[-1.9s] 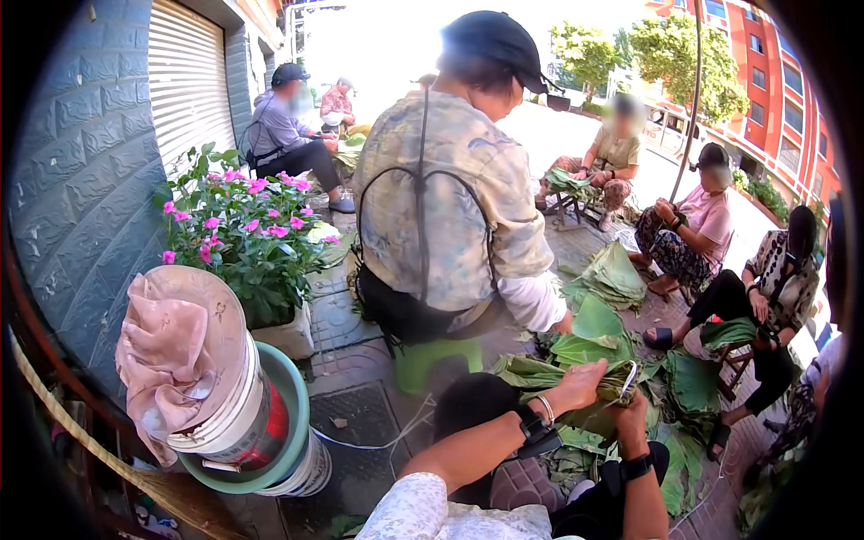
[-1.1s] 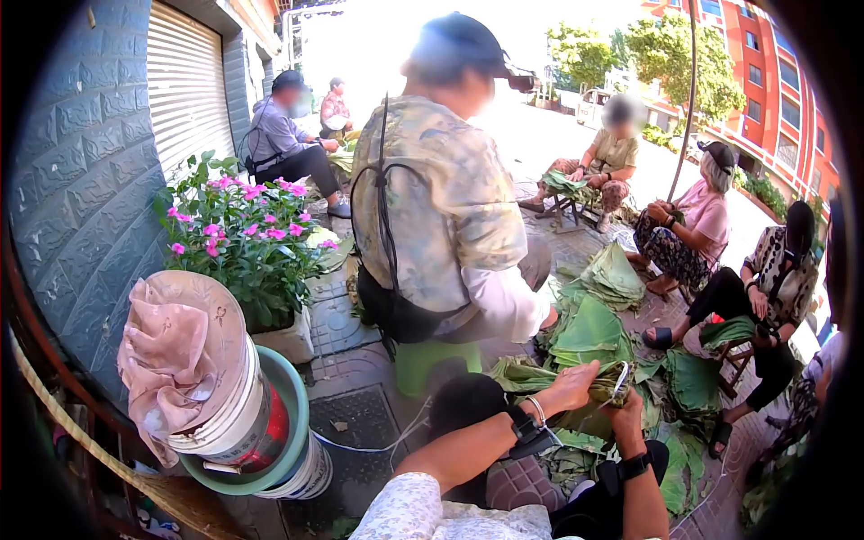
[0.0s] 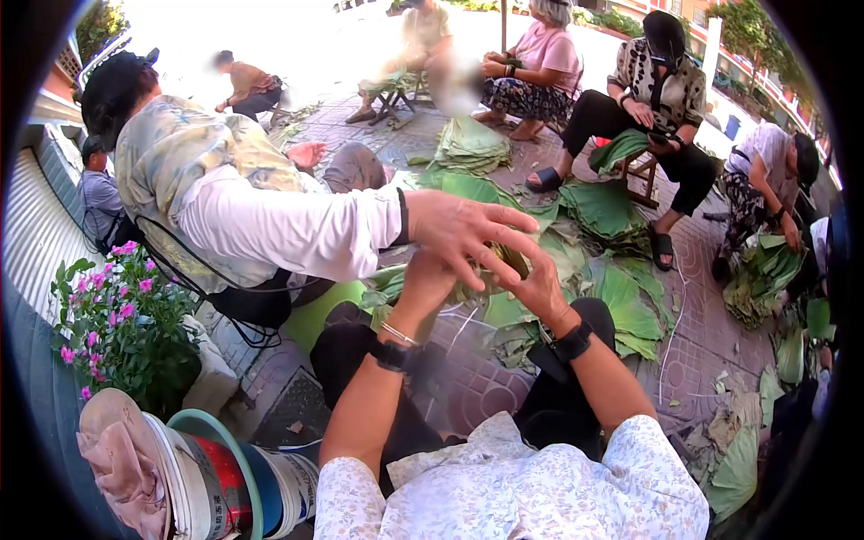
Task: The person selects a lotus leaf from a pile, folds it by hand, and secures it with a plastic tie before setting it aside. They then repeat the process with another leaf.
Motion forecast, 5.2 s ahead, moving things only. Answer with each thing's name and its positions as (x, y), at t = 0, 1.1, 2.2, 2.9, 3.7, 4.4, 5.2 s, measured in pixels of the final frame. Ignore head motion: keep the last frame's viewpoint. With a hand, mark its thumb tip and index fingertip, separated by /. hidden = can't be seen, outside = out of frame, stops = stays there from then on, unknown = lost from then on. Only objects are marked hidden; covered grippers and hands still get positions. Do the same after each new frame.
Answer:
tied bundle of lotus leaves: (489, 265) (409, 194) stops
left hand: (479, 263)/(474, 233) (444, 239)/(418, 209) (520, 372)/(527, 348) (522, 365)/(525, 351) (487, 354)/(488, 327) (499, 364)/(513, 335) (503, 371)/(509, 347)
right hand: (495, 274)/(506, 236) (538, 270)/(543, 247) (532, 275)/(533, 261) (492, 286)/(494, 271) (476, 301)/(476, 288) (461, 294)/(460, 279) (459, 317)/(451, 302)

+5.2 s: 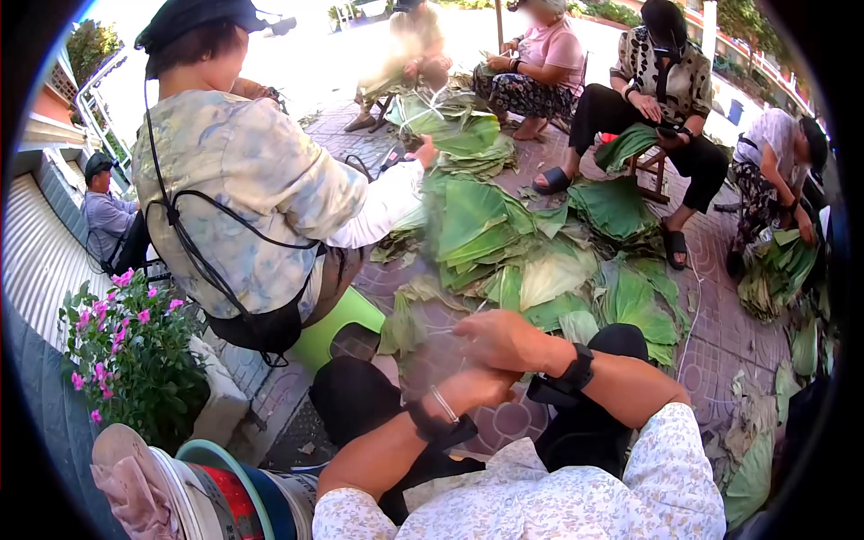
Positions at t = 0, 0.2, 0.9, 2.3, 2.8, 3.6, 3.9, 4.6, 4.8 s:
left hand: (516, 400)/(521, 374) (514, 403)/(520, 376) (513, 403)/(521, 378) (514, 406)/(518, 377) (515, 408)/(521, 375) (506, 404)/(519, 374) (509, 399)/(519, 373) (506, 394)/(508, 369) (496, 388)/(496, 360)
right hand: (467, 350)/(459, 334) (465, 352)/(457, 337) (465, 352)/(456, 338) (465, 357)/(467, 349) (464, 363)/(465, 353) (466, 360)/(458, 348) (460, 352)/(461, 342) (470, 336)/(469, 324) (472, 325)/(469, 314)

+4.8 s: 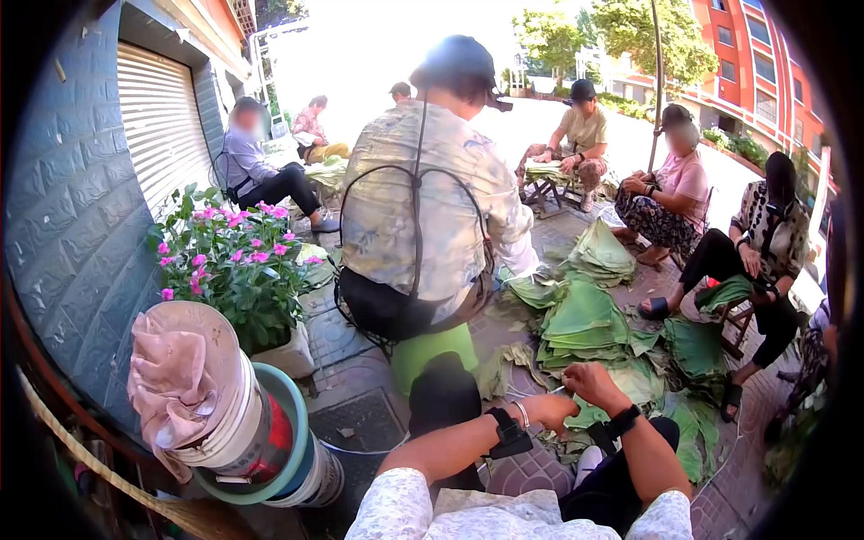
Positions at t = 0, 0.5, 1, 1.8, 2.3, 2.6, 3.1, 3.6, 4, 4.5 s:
left hand: (560, 438)/(568, 418) (565, 408)/(576, 388) (567, 378)/(574, 363) (568, 419)/(580, 404) (569, 439)/(583, 424) (562, 446)/(579, 431) (566, 440)/(582, 431) (562, 444)/(578, 435) (563, 444)/(576, 438) (569, 444)/(579, 437)
right hand: (566, 382)/(567, 374) (578, 363)/(577, 356) (585, 360)/(583, 356) (594, 351)/(595, 348) (599, 380)/(605, 379) (620, 395)/(623, 394) (621, 417)/(624, 413) (611, 427)/(613, 427) stops

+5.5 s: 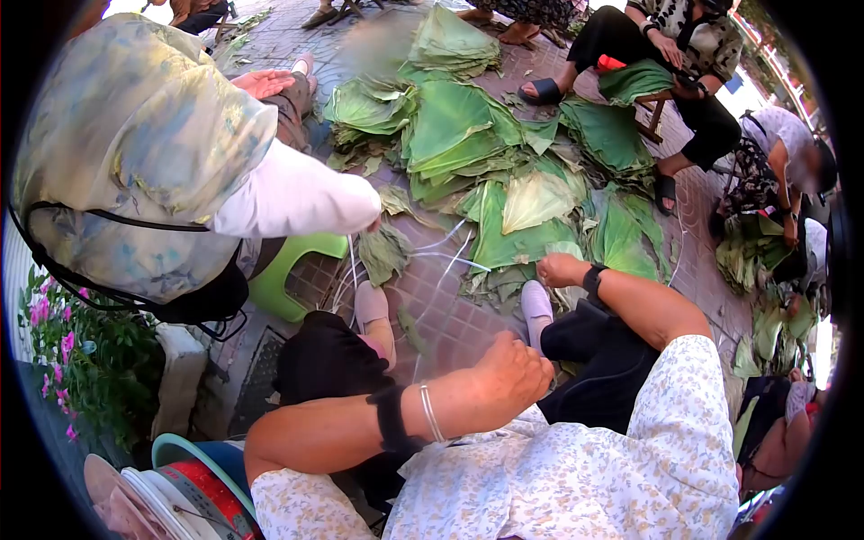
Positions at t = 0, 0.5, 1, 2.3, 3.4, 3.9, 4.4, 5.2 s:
green lotus leaf: (510, 240) (510, 240) (510, 240) (510, 240) (516, 239) (522, 214) (552, 199) (552, 192)
left hand: (516, 385)/(530, 367) (506, 395)/(527, 376) (500, 391)/(524, 366) (521, 355)/(540, 330) (525, 353)/(541, 331) (512, 357)/(525, 343) (515, 362)/(530, 336) (510, 263)/(506, 224)
right hand: (547, 283)/(548, 278) (537, 277)/(537, 271) (502, 287)/(499, 280) (513, 249)/(510, 243) (473, 265)/(474, 267) (538, 229)/(538, 227) (578, 206)/(574, 193) (576, 170)/(572, 150)

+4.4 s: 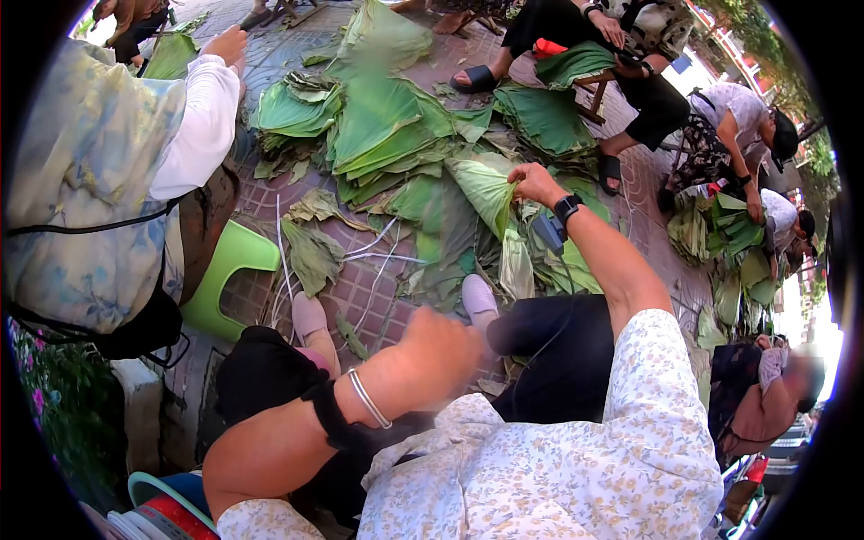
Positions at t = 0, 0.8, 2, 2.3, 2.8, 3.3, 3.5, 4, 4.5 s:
green lotus leaf: (485, 189) (481, 186) (435, 182) (460, 174) (444, 219) (410, 233) (408, 240) (401, 231) (394, 231)
left hand: (449, 373)/(462, 344) (428, 269)/(422, 226) (410, 232)/(422, 213) (402, 245)/(413, 222) (422, 249)/(435, 227) (408, 236)/(420, 226) (402, 235)/(415, 225) (411, 234)/(423, 224) (407, 240)/(414, 229)
right hand: (513, 194)/(508, 182) (503, 158)/(498, 136) (482, 141)/(477, 129) (516, 120)/(514, 110) (451, 185)/(443, 169) (424, 240)/(410, 208) (426, 252)/(405, 213) (424, 238)/(408, 216) (418, 260)/(402, 229)

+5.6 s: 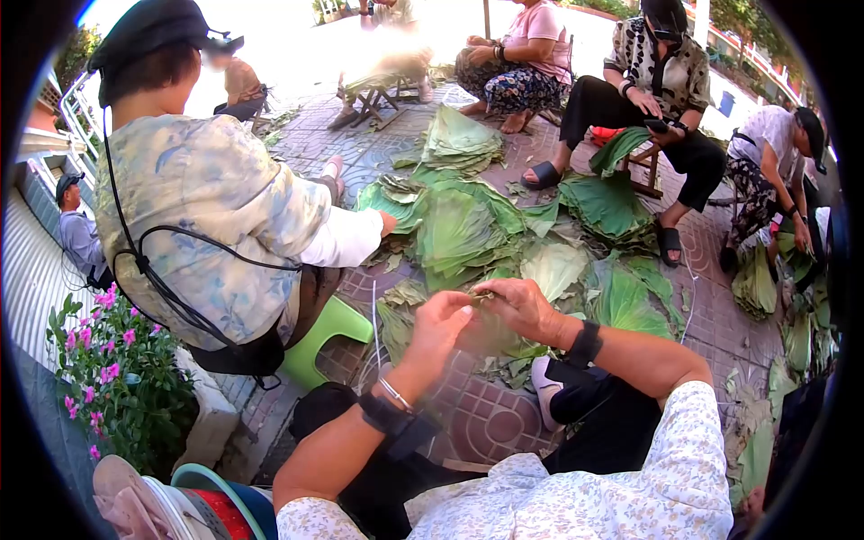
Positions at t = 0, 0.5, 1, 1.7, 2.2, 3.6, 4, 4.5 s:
green lotus leaf: (478, 320) (475, 357) (465, 375) (450, 347) (485, 369) (443, 338) (476, 354) (478, 363)
left hand: (472, 309)/(473, 301) (479, 336)/(475, 318) (483, 347)/(489, 333) (481, 337)/(481, 330) (496, 332)/(497, 321) (442, 331)/(438, 326) (475, 368)/(477, 361) (474, 358)/(466, 353)
right hand: (491, 304)/(480, 290) (476, 337)/(465, 325) (475, 341)/(462, 329) (475, 336)/(463, 320) (482, 328)/(468, 313) (469, 367)/(461, 351) (487, 342)/(478, 333) (473, 329)/(470, 328)

